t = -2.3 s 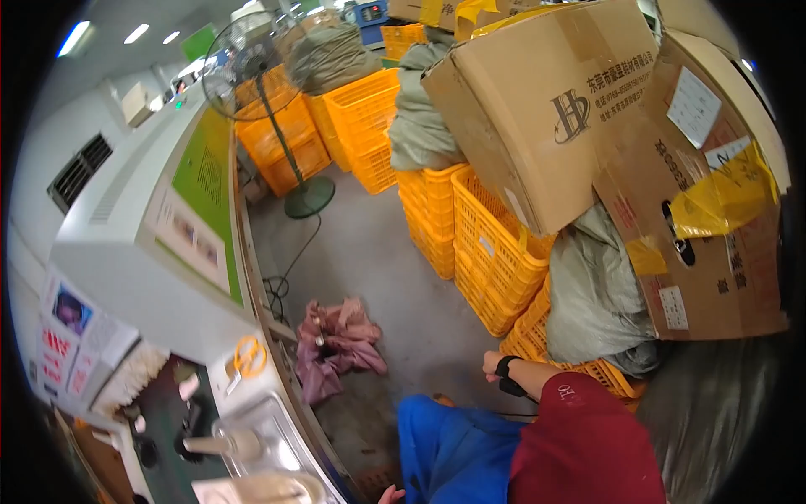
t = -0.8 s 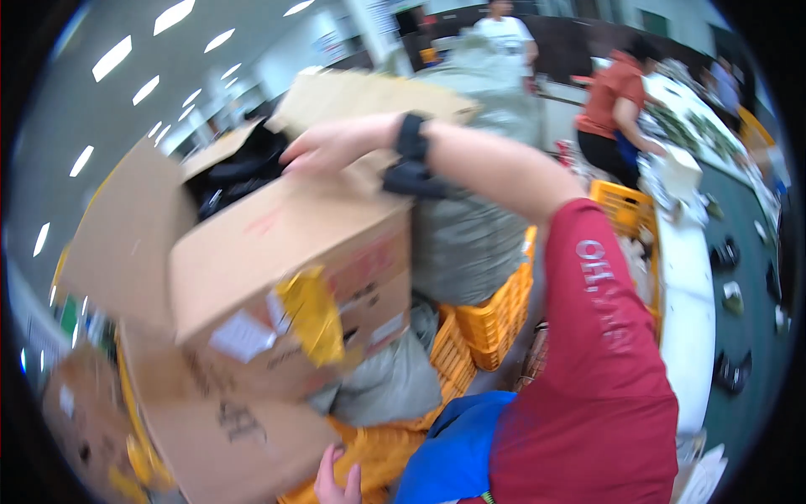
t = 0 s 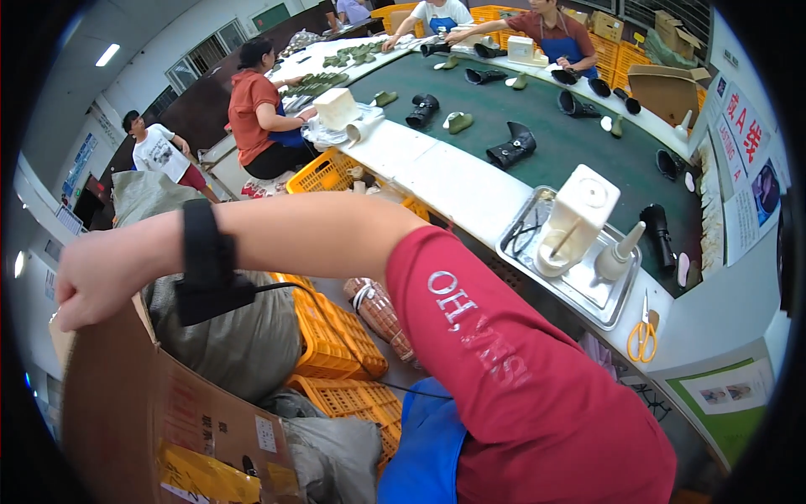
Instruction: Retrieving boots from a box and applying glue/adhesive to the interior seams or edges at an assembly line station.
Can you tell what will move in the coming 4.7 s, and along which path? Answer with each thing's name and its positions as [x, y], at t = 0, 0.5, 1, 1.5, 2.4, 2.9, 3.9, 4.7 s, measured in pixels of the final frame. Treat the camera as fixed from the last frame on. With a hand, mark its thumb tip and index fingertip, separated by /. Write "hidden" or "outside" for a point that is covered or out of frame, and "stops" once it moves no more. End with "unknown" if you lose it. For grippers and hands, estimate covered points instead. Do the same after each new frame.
large cardboard box with yellow tape: [164, 422] [159, 460] [173, 463] [169, 471] [160, 466] [170, 464] [174, 476] [174, 476]
bunch of black buckled boot uppers: hidden hidden [156, 449] [156, 449] [195, 441] [131, 438] [301, 425] [356, 502]
left hand: outside outside outside outside [227, 498]/outside [226, 501]/outside [328, 442]/[285, 428] outside
right hand: [73, 331]/[87, 323] [241, 408]/[157, 391] [210, 392]/[178, 383] [122, 392]/[95, 397] [199, 462]/[176, 472] [121, 446]/[107, 446] [314, 405]/[263, 415] [172, 436]/[182, 426]

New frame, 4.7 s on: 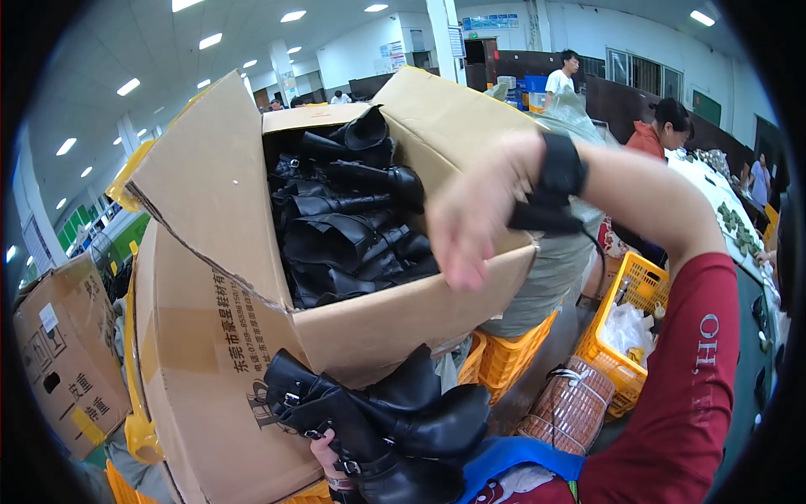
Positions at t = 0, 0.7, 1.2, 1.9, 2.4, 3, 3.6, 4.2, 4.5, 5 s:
bunch of black buckled boot uppers: [378, 422] [370, 425] [368, 429] [363, 433] [334, 464] [362, 403] [508, 412] [573, 370] [586, 367] [577, 369]
bunch of black buckled boot uppers: [353, 151] [337, 146] [341, 152] [363, 122] [636, 135] [718, 315] [709, 355] stops
left hand: [324, 434]/[326, 412] [326, 426]/[331, 409] [325, 426]/[331, 410] [313, 442]/[316, 425] [288, 464]/[280, 449] [307, 412]/[283, 397] [508, 423]/[513, 397] [586, 374]/[584, 342] [594, 371]/[597, 340] [584, 376]/[585, 339]
right hand: [461, 279]/[460, 278] [315, 168]/[304, 152] [356, 165]/[358, 140] [374, 121]/[377, 103] [666, 59]/[655, 48] [721, 316]/[729, 309] [717, 362]/[719, 356] [690, 359]/[696, 351] [688, 356]/[695, 346] [701, 362]/[706, 347]

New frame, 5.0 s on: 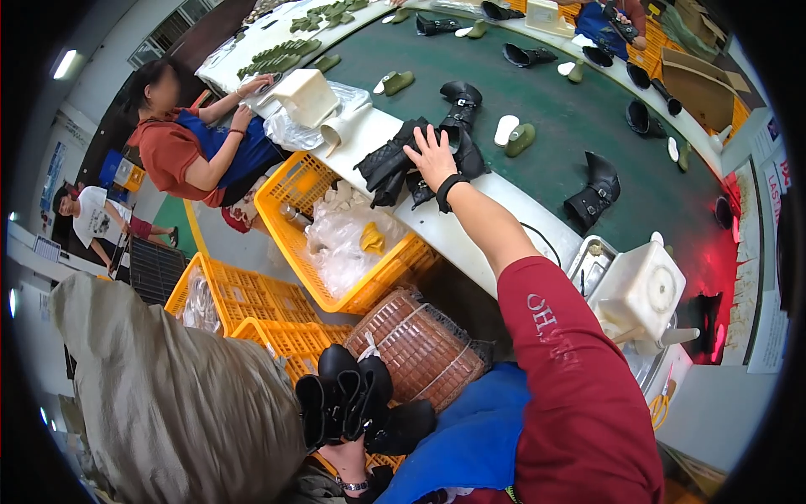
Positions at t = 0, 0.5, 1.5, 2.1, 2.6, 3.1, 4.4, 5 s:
bunch of black buckled boot uppers: [355, 401] [348, 405] [337, 396] [309, 386] [442, 250] [491, 229] stops
bunch of black buckled boot uppers: [416, 161] [413, 162] [406, 153] [397, 155] stops
left hand: [364, 421]/[316, 407] [353, 421]/[311, 411] [352, 415]/[311, 404] [336, 370]/[302, 356] [381, 368]/[359, 344] [361, 384]/[352, 370] [365, 426]/[351, 416] unknown
right hand: [422, 161]/[407, 146] [414, 165]/[397, 147] [408, 152]/[417, 144] [375, 342]/[325, 296] [425, 248]/[419, 242] [485, 254]/[469, 239] [317, 396]/[297, 390] outside

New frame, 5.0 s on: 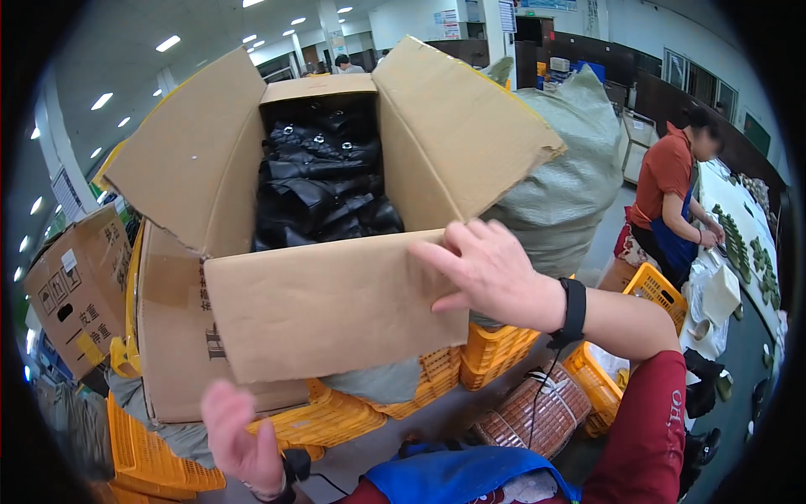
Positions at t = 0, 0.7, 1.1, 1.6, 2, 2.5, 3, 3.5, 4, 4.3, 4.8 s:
large cardboard box with yellow tape: [327, 214] [271, 203] [271, 193] [290, 189] [293, 197] [309, 222] [334, 271] [345, 237] [338, 241] stops
bunch of black buckled boot uppers: [321, 202] [321, 202] [321, 202] [314, 185] [311, 190] [307, 136] [412, 101] [577, 229] [655, 329] [618, 347] [623, 346]
left hand: [283, 422]/[240, 392] [309, 329]/[251, 294] [312, 335]/[255, 299] [289, 324]/[257, 303] [316, 339]/[254, 309] [303, 320]/[242, 294] [177, 387]/[208, 307] [310, 263]/[315, 206] [308, 255]/[309, 200] [300, 243]/[298, 192] [301, 250]/[301, 199]
right hand: [451, 303]/[426, 247] [447, 263]/[436, 251] [381, 215]/[351, 162] [358, 197]/[333, 158] [350, 197]/[341, 172] [345, 142]/[339, 105] [422, 57]/[413, 43] [631, 166]/[632, 123] [633, 339]/[648, 323] [598, 374]/[609, 365] [601, 389]/[610, 382]

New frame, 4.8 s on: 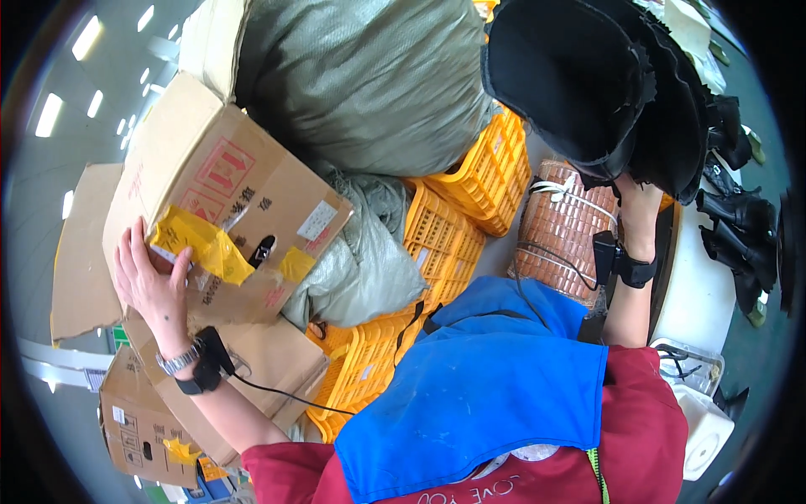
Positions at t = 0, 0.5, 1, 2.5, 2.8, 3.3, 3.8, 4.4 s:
large cardboard box with yellow tape: [214, 208] [225, 9] stops
bunch of black buckled boot uppers: [598, 94] [599, 108] [727, 236] [726, 273] [722, 267] stops
single black buckled boot upper: hidden hidden [710, 264] [726, 299] [719, 302] [715, 319] [716, 342] [716, 342]
left hand: [180, 251]/[137, 220] [439, 237]/[417, 187] [550, 212]/[556, 189] [546, 231]/[552, 216] [542, 236]/[549, 220] [520, 247]/[525, 232] [498, 272]/[498, 260] [494, 285]/[481, 269]
right hand: [611, 165]/[617, 151] [600, 195]/[603, 169] [687, 274]/[693, 251] [709, 300]/[702, 299] [700, 299]/[700, 313] [694, 320]/[695, 322] [687, 340]/[680, 342] [587, 290]/[606, 292]

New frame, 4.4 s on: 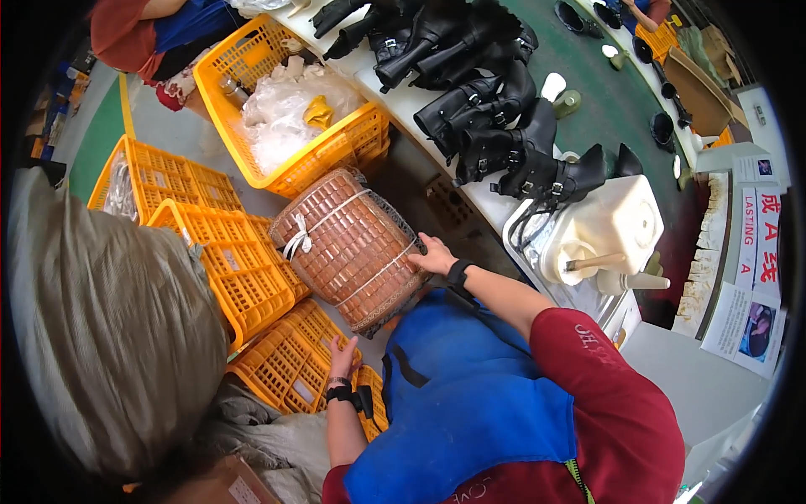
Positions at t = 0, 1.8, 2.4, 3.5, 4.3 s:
single black buckled boot upper: [554, 176] [554, 176] [554, 167] [522, 77] [643, 180]
brown wicker-covered stool: [349, 249] [326, 258] hidden hidden hidden
left hand: [356, 338]/[336, 337] [337, 309]/[327, 310] [506, 173]/[523, 139] [466, 80]/[467, 87] [551, 180]/[613, 146]
right hand: [408, 258]/[421, 234] [543, 347]/[535, 346] [570, 347]/[569, 338] [563, 124]/[581, 115] [585, 193]/[590, 200]

